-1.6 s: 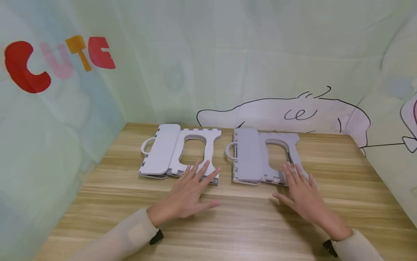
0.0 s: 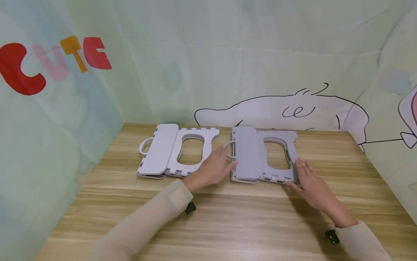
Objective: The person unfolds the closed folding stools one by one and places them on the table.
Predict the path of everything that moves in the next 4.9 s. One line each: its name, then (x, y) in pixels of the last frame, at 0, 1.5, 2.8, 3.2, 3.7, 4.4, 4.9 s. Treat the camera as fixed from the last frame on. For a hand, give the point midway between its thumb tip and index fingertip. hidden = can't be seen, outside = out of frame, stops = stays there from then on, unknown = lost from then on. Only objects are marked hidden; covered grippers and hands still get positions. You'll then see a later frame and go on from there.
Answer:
gray folding stool: (264, 155) (264, 155) (269, 149) (272, 146) (279, 144) (289, 139) (296, 137)
left hand: (225, 152) (223, 151) (229, 131) (232, 126) (242, 117) (259, 107) (271, 101)
right hand: (282, 169) (283, 173) (286, 172) (288, 170) (292, 167) (297, 167) (299, 170)

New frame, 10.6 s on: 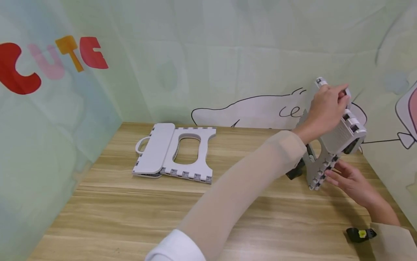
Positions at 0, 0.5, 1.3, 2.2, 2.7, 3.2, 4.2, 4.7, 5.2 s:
gray folding stool: (331, 137) (333, 135) (328, 133) (328, 133) (328, 133) (328, 133) (323, 134) stops
left hand: (338, 91) (307, 100) (314, 155) (317, 158) (316, 158) (313, 158) (308, 158) (306, 159) (302, 157)

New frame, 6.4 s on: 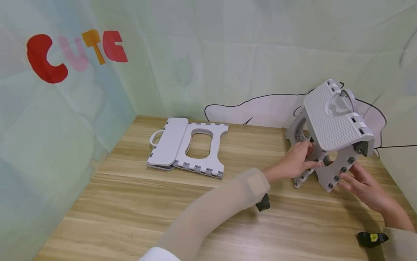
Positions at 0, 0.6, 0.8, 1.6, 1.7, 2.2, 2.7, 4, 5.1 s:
gray folding stool: (330, 134) (327, 135) (327, 135) (325, 135) (325, 135) (323, 135) (322, 136) (319, 137) (317, 137)
left hand: (307, 156) (304, 155) (303, 156) (298, 156) (298, 155) (296, 156) (294, 155) (289, 155) (285, 155)

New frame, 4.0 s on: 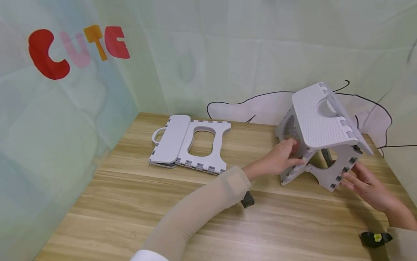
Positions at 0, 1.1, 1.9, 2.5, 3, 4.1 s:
left hand: (292, 154) (288, 154) (289, 155) (281, 133) (289, 115) (311, 111)
right hand: (332, 164) (330, 164) (330, 168) (353, 159) (369, 130) (331, 111)

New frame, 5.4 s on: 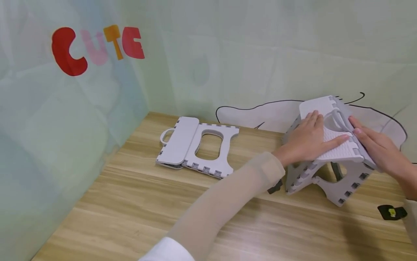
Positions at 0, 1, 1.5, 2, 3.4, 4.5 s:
right hand: (343, 124) (343, 123) (341, 124) (340, 125) (334, 126) (333, 126)

